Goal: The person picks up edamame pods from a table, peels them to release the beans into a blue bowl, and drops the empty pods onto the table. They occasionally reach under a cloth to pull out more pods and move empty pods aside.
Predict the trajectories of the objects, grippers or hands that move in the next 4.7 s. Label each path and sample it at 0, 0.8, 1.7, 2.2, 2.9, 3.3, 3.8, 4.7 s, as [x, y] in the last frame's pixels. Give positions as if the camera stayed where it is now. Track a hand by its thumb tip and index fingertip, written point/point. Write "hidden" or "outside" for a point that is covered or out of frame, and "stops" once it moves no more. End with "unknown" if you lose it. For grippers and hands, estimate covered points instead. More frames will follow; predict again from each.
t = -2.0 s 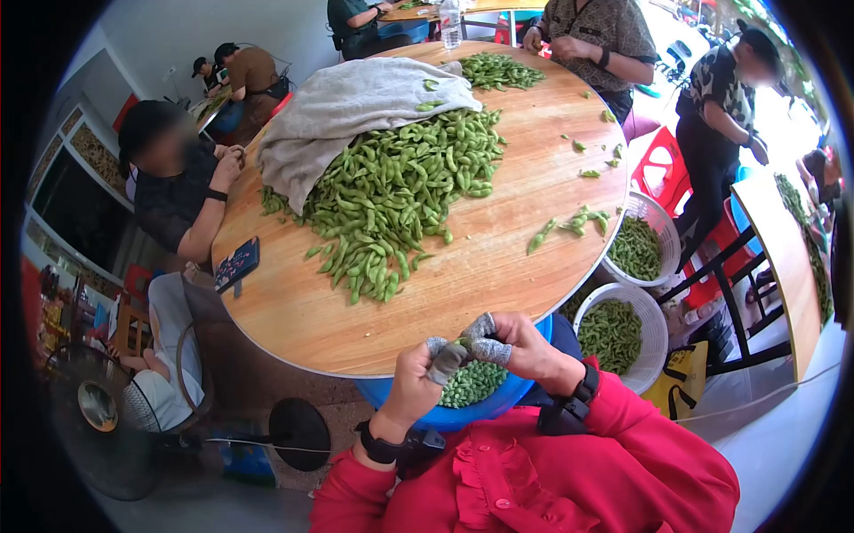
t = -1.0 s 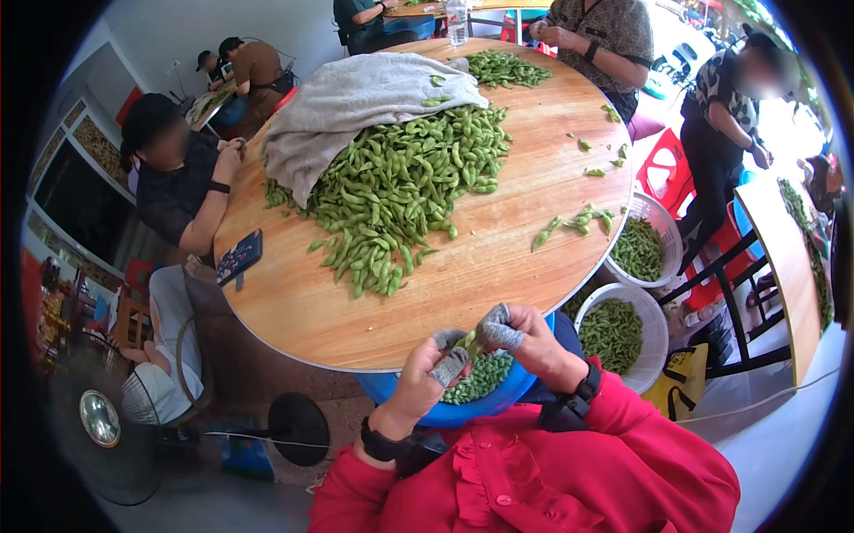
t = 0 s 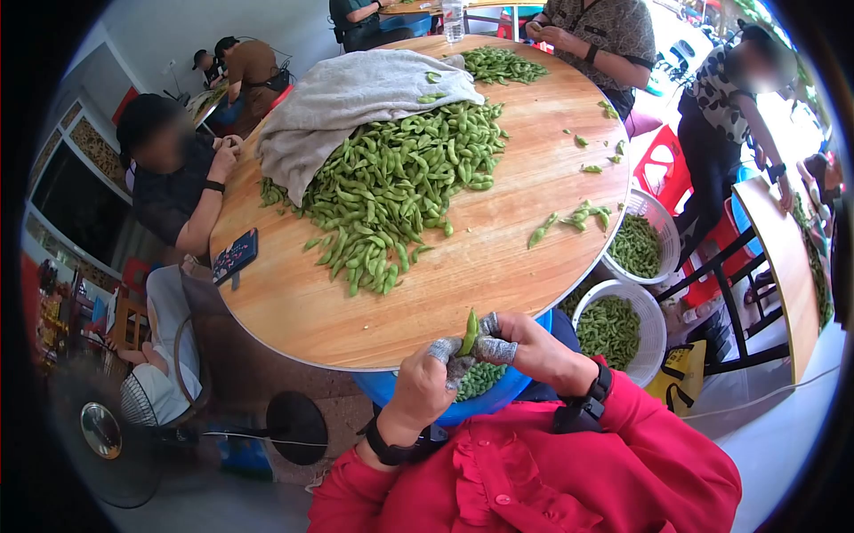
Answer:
green edamame pod: [470, 333] [465, 330] [465, 333] [469, 328] [459, 344] [461, 350] [464, 359] hidden
left hand: [466, 360]/[457, 343] [467, 355]/[463, 344] [462, 355]/[459, 348] [463, 362]/[455, 343] [449, 345]/[454, 344] [447, 359]/[454, 355] [450, 354]/[456, 350] [457, 342]/[457, 330]
right hand: [474, 348]/[470, 349] [478, 346]/[468, 344] [473, 351]/[468, 350] [477, 346]/[471, 344] [474, 361]/[468, 353] [476, 362]/[474, 360] [477, 369]/[476, 362] [623, 308]/[628, 305]

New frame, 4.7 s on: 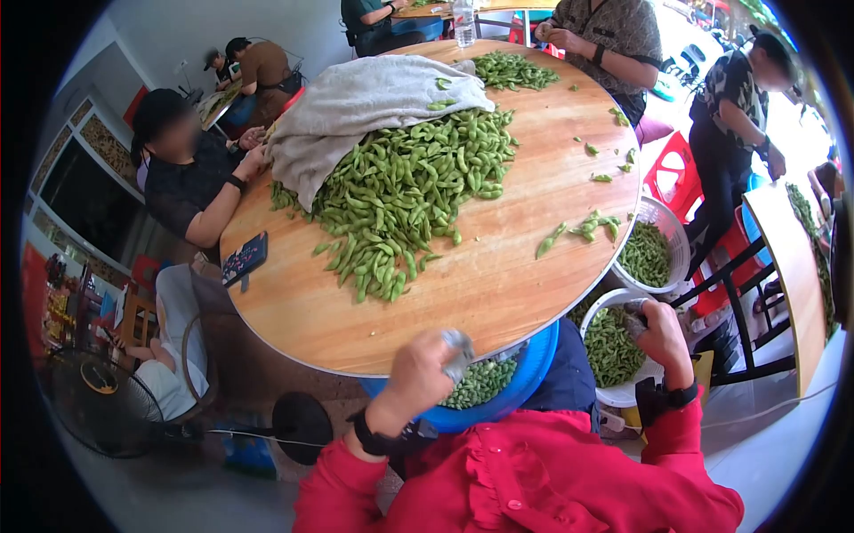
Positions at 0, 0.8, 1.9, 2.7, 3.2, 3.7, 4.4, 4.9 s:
green edamame pod: hidden [455, 323] [468, 356] [467, 352] [462, 357] [448, 360] [451, 367] [453, 349]
left hand: [462, 352]/[461, 340] [446, 339]/[444, 329] [472, 368]/[460, 356] [473, 370]/[467, 368] [469, 376]/[446, 366] [424, 344]/[447, 363] [442, 358]/[454, 362] [442, 355]/[445, 349]
right hand: [629, 320]/[635, 317] [486, 330]/[473, 321] [488, 341]/[481, 345] [481, 351]/[472, 354] [471, 357]/[463, 357] [459, 373]/[454, 362] [468, 375]/[461, 364] [466, 359]/[461, 356]

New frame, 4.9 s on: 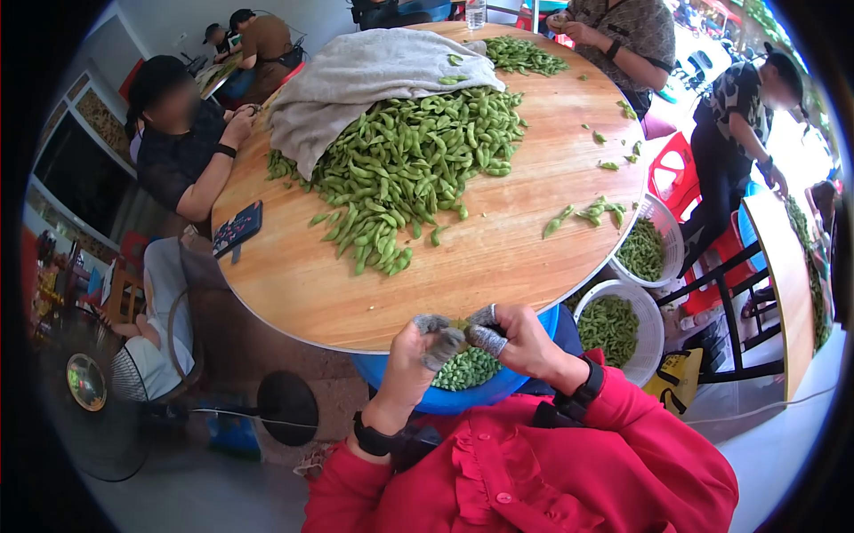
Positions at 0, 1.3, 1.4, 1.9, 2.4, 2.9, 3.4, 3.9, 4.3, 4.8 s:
green edamame pod: hidden [447, 245] [458, 265] hidden hidden hidden hidden [451, 383] [463, 382] [460, 376]
left hand: [450, 331]/[453, 324] [442, 250]/[436, 252] [453, 271]/[454, 275] [459, 320]/[465, 315] [436, 253]/[435, 247] [454, 381]/[457, 370] [445, 411]/[443, 408] [442, 378]/[447, 397] [451, 387]/[456, 393] [451, 386]/[454, 385]
right hand: [474, 336]/[468, 333] [586, 297]/[583, 287] [549, 303]/[543, 292] [517, 302]/[508, 290] [548, 330]/[541, 325] [502, 363]/[494, 361] [474, 372]/[473, 371] [470, 388]/[470, 383] [480, 388]/[479, 382] [472, 377]/[463, 368]

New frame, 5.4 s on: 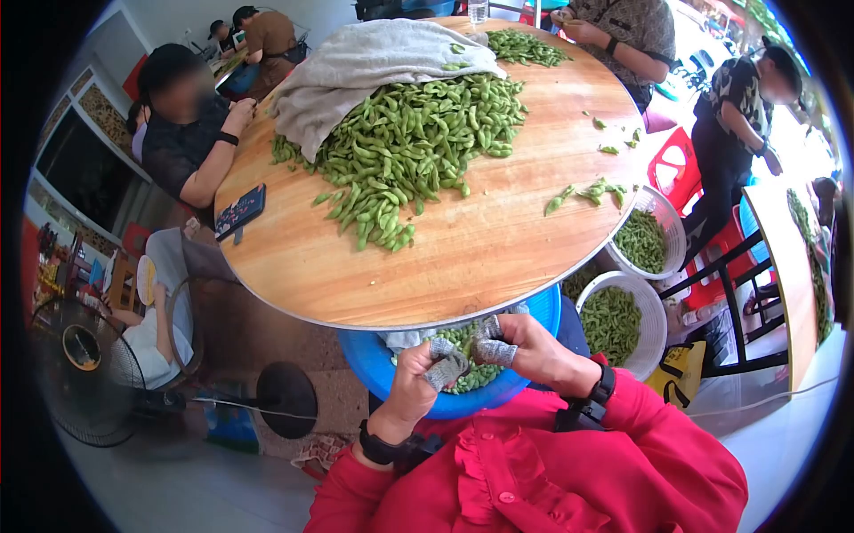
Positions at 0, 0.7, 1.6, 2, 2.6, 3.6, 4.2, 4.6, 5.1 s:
green edamame pod: [467, 346] [459, 334] [451, 342] [467, 332] [468, 322] [460, 323] [466, 349] hidden hidden
left hand: [456, 364]/[460, 361] [454, 347]/[460, 346] [447, 350]/[453, 332] [451, 352]/[457, 352] [456, 336]/[463, 341] [468, 341]/[454, 328] [460, 357]/[464, 357] [462, 364]/[463, 354] [405, 230]/[409, 219]
right hand: [476, 352]/[464, 346] [471, 336]/[466, 338] [469, 356]/[459, 339] [481, 325]/[480, 335] [487, 326]/[476, 330] [469, 334]/[468, 334] [481, 356]/[475, 347] [487, 349]/[486, 341] [594, 306]/[595, 299]

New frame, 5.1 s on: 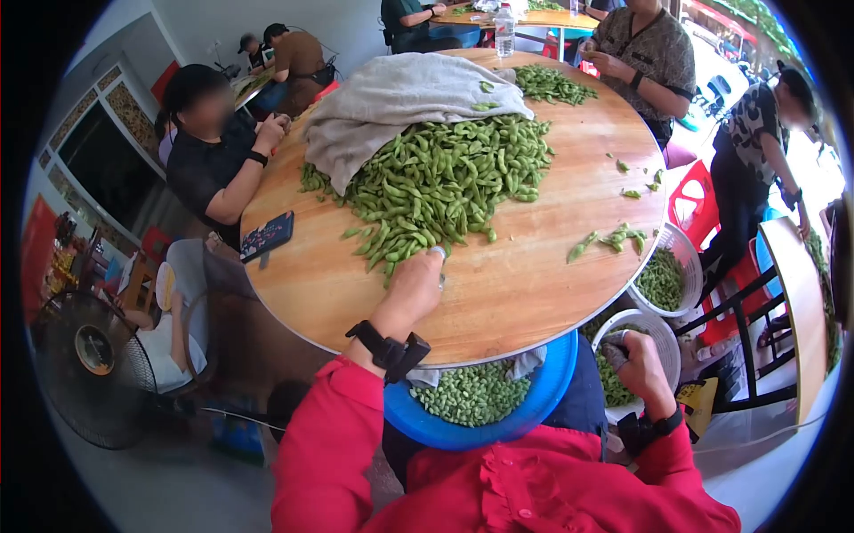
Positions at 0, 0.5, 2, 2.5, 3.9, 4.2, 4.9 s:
green edamame pod: hidden [466, 317] [503, 364] [494, 364] [475, 373] [474, 373] [473, 380]
left hand: [433, 273]/[437, 262] [460, 316]/[448, 302] [501, 380]/[500, 373] [483, 368]/[487, 372] [475, 385]/[470, 371] [452, 376]/[474, 388] [463, 385]/[473, 383]
right hand: [609, 352]/[610, 345] [498, 350]/[491, 327] [514, 369]/[509, 373] [506, 370]/[498, 368] [485, 381]/[475, 376] [482, 389]/[478, 379] [488, 395]/[483, 384]

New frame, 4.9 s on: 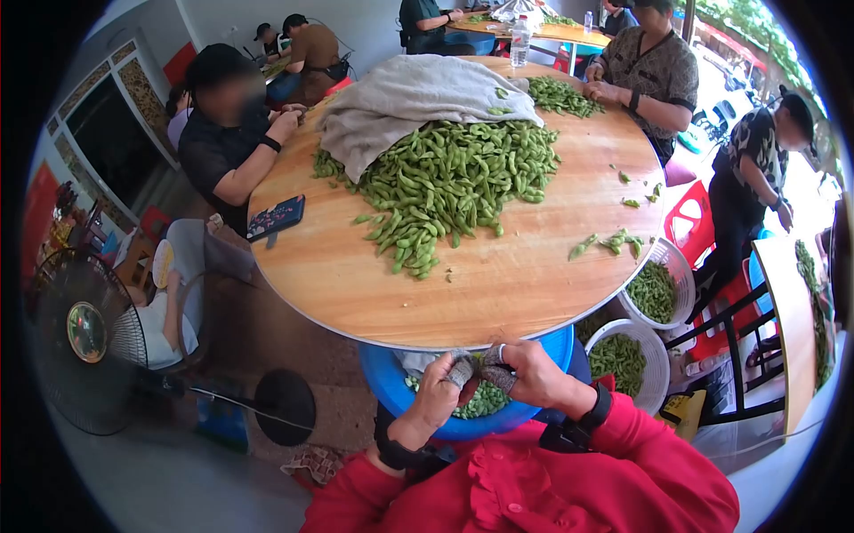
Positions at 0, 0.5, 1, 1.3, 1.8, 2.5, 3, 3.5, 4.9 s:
grey cloth: [411, 99] [411, 99] [419, 95] [421, 98] [422, 98] [418, 110] [419, 103] [434, 117] [434, 119]
left hand: [467, 367]/[477, 366] [455, 363]/[455, 336] [398, 158]/[398, 150] [389, 147]/[391, 136] [395, 136]/[396, 128] [395, 144]/[393, 137] [460, 125]/[461, 123] [373, 167]/[363, 156] [421, 217]/[431, 204]
right hand: [492, 377]/[488, 366] [610, 321]/[611, 313] [563, 276]/[562, 264] stops

